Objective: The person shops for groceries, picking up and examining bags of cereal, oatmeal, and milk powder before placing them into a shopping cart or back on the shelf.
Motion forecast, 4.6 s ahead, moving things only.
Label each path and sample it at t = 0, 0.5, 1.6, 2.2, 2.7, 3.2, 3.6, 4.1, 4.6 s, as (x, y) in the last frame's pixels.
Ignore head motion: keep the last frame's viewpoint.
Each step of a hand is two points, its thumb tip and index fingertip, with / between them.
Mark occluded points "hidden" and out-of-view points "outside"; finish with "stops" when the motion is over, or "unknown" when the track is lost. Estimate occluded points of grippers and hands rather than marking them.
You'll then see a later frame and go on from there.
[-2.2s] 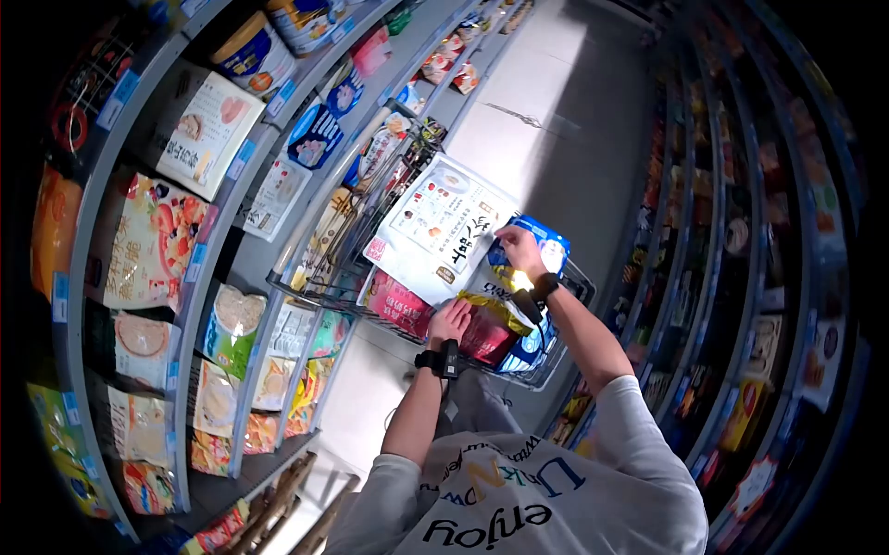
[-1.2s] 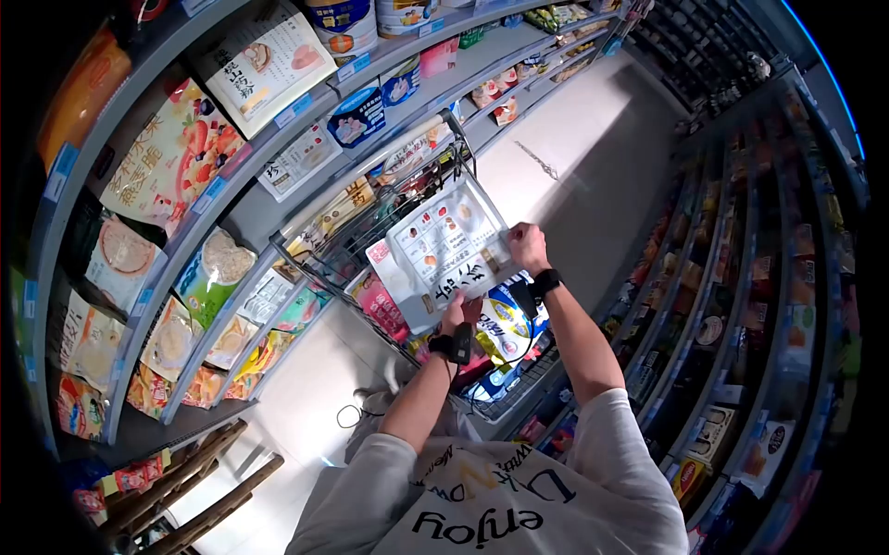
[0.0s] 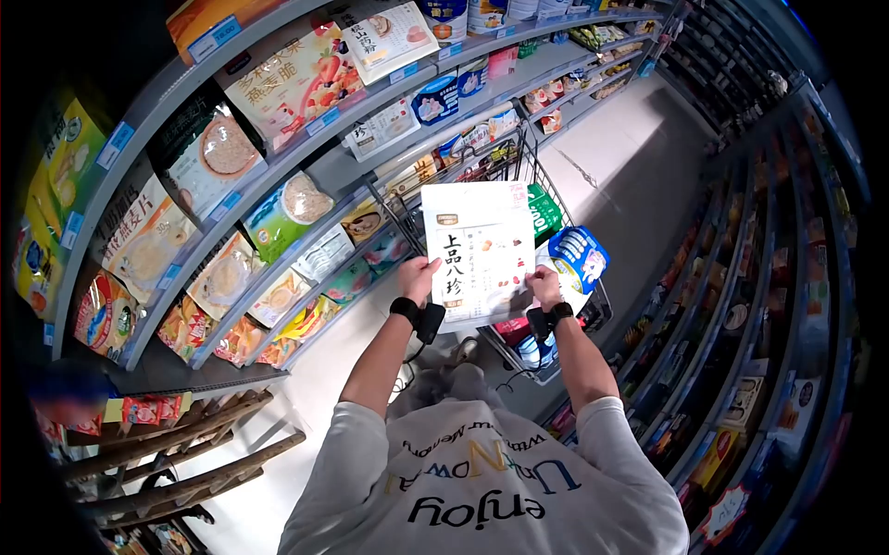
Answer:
white cereal powder bag with black calligraphy: (479, 253) (449, 236) (453, 122) (441, 163) (400, 201) (390, 139) (388, 129) stops
left hand: (437, 258)/(436, 261) (392, 253)/(395, 244) (401, 136)/(401, 130) (394, 179)/(392, 175) (362, 218)/(358, 216) (343, 147)/(342, 148) (341, 130)/(341, 128) (400, 192)/(393, 189) (494, 219)/(491, 216)
right hand: (526, 270)/(526, 272) (507, 262)/(506, 266) (514, 132)/(511, 133) (502, 168)/(500, 171) (449, 195)/(449, 191) (413, 104)/(413, 101) (413, 101)/(411, 99) (463, 164)/(459, 159) (570, 185)/(565, 183)

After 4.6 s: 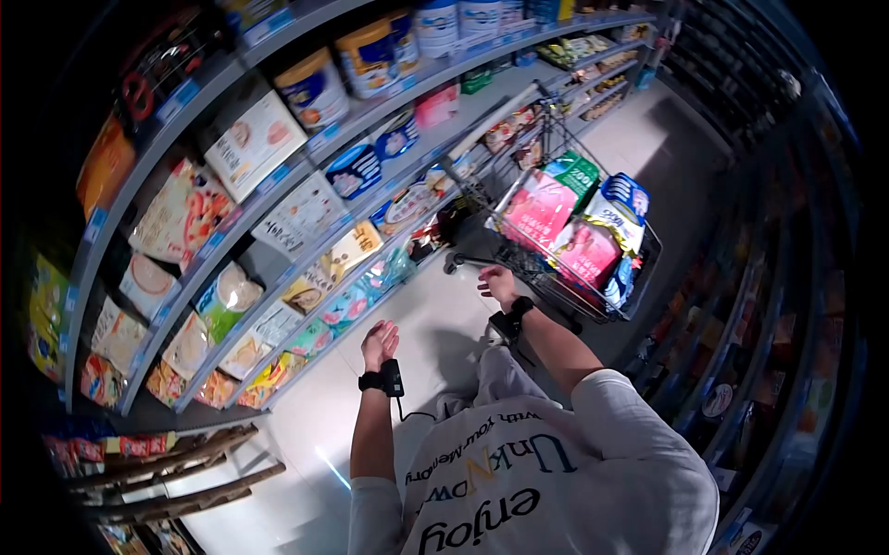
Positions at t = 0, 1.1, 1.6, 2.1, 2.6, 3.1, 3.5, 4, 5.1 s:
gold-topped blue milk powder bag: (618, 208) (612, 211) (597, 167) (567, 136) (538, 173) (508, 169) (497, 179) (495, 183) (411, 128)
left hand: (383, 325)/(384, 318) (595, 219)/(593, 221) (567, 181)/(563, 180) (535, 169)/(526, 166) (500, 199)/(502, 202) (464, 196)/(466, 199) (451, 207)/(453, 209) (447, 211)/(448, 213) (382, 153)/(378, 153)
right hand: (486, 271)/(481, 268) (596, 190)/(592, 191) (621, 137)/(617, 137) (599, 113)/(601, 115) (578, 149)/(580, 152) (555, 146)/(558, 148) (547, 156)/(549, 159) (541, 162)/(547, 167) (437, 109)/(434, 108)

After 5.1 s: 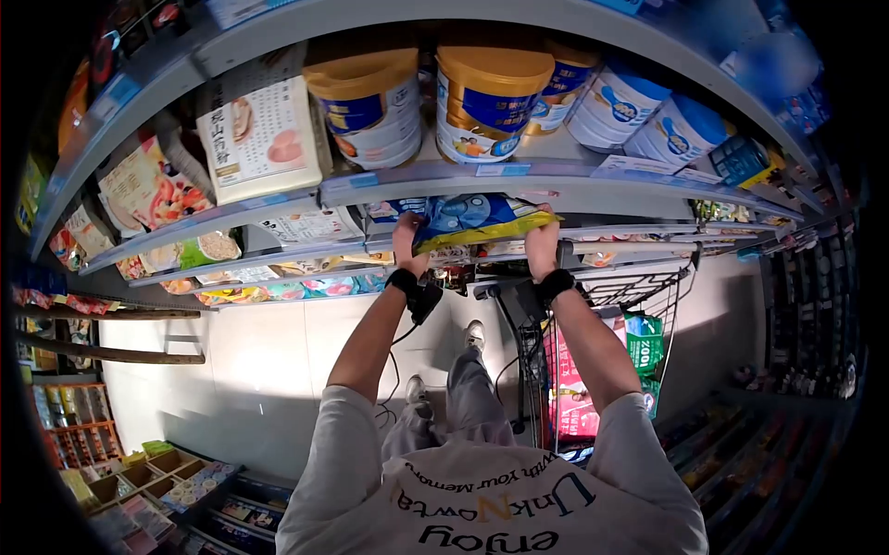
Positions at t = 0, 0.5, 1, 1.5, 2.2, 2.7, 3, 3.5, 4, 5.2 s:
gold-topped blue milk powder bag: (482, 221) (484, 212) (490, 204) stops
blue and white milk powder bag: (590, 468) (590, 468) (590, 468) (590, 468) (602, 466) (665, 465) (670, 457) (607, 498) (607, 464) (628, 435)
left hand: (427, 226)/(423, 222) (442, 211)/(440, 209) (464, 345)/(463, 339) (512, 418)/(515, 414) (543, 438)/(544, 436) (573, 431)/(577, 426) (584, 410)/(579, 387) (543, 424)/(553, 393) (573, 433)/(564, 437) (583, 411)/(581, 405)
right hand: (532, 217)/(530, 213) (526, 205)/(528, 201) (530, 345)/(524, 341) (573, 463)/(573, 457) (591, 456)/(587, 459) (663, 458)/(664, 453) (664, 467)/(667, 459) (625, 481)/(622, 472) (653, 451)/(659, 445) (651, 441)/(651, 439)

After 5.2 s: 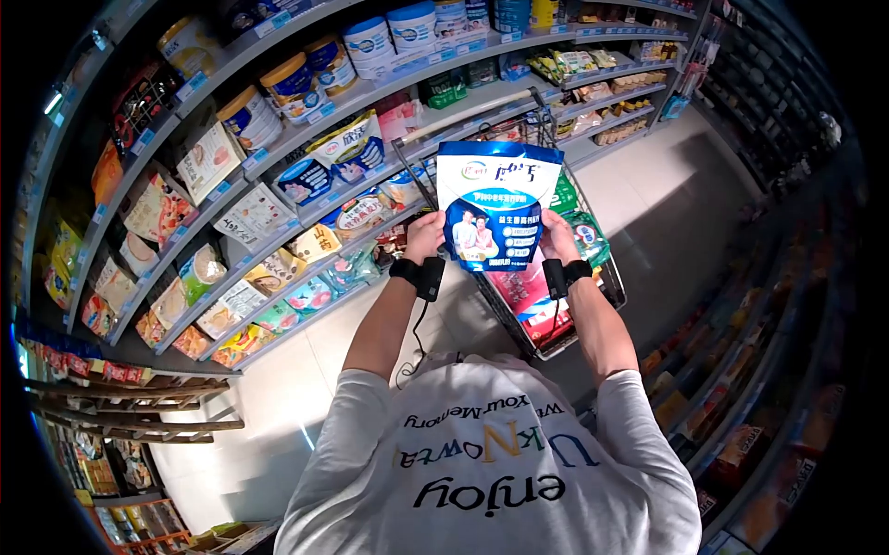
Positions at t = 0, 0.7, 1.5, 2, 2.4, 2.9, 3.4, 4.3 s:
blue and white milk powder bag: (496, 205) (544, 210) (486, 204) (345, 230) (293, 184) (300, 187) (310, 190) (304, 183)
left hand: (441, 210)/(444, 211) (491, 202)/(493, 205) (434, 209)/(438, 213) (318, 247)/(320, 253) (275, 201)/(270, 201) (293, 205)/(285, 199) (296, 195)/(288, 196) (300, 205)/(303, 208)
right hand: (543, 210)/(538, 207) (588, 222)/(584, 217) (531, 208)/(528, 206) (378, 215)/(378, 216) (324, 174)/(322, 173) (308, 176)/(307, 168) (316, 177)/(320, 174) (338, 187)/(344, 189)

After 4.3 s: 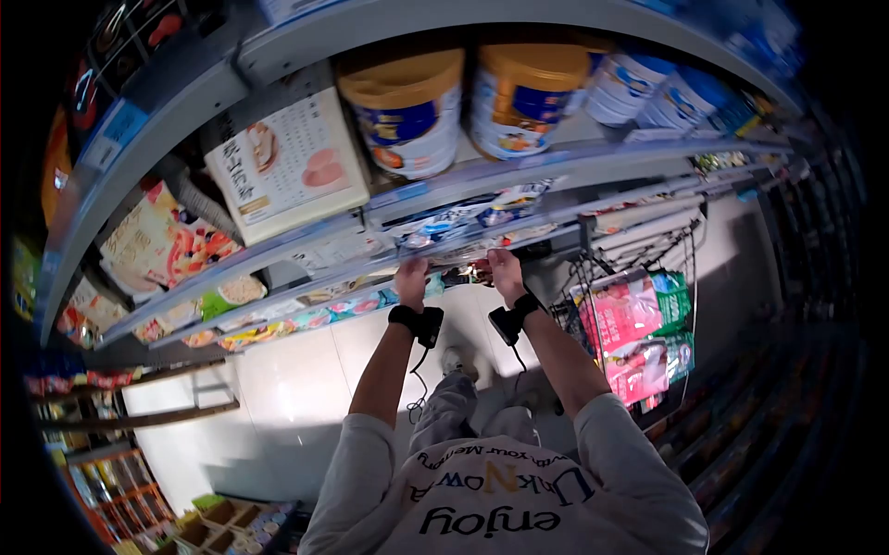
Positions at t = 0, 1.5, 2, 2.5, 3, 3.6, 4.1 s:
pink milk powder bag: (639, 372) (671, 365) (699, 357) (680, 306) (661, 321) (658, 321) (594, 302)
left hand: (424, 256)/(426, 258) (649, 333)/(643, 330) (649, 331)/(646, 322) (630, 309)/(625, 304) (619, 326)/(620, 323) (609, 329)/(610, 326) (548, 316)/(550, 316)
right hand: (491, 250)/(492, 249) (674, 338)/(672, 338) (725, 363)/(725, 362) (717, 324)/(712, 323) (703, 337)/(698, 332) (698, 332)/(691, 325) (634, 304)/(628, 306)

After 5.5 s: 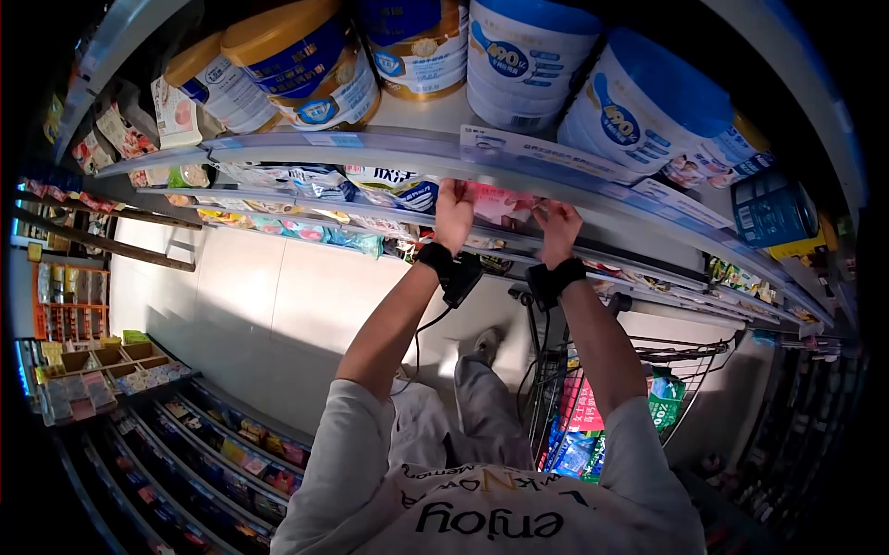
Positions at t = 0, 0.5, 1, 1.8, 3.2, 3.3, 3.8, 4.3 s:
pink milk powder bag: (503, 205) (478, 201) (487, 194) stops
pink milk powder bag: (583, 402) (583, 402) (583, 402) (648, 441) (630, 466) (623, 481) (608, 506) (561, 519)
left hand: (471, 182)/(469, 177) (447, 207)/(450, 194) (452, 300)/(456, 295) (585, 439)/(588, 439) (592, 448)/(591, 447) (587, 459)/(588, 454) (570, 423)/(577, 409) (495, 433)/(503, 426)
right hand: (550, 197)/(546, 195) (520, 190)/(518, 187) (524, 268)/(524, 260) (616, 444)/(622, 436) (638, 477)/(638, 480) (631, 484)/(631, 486) (642, 510)/(640, 515) (613, 474)/(615, 476)

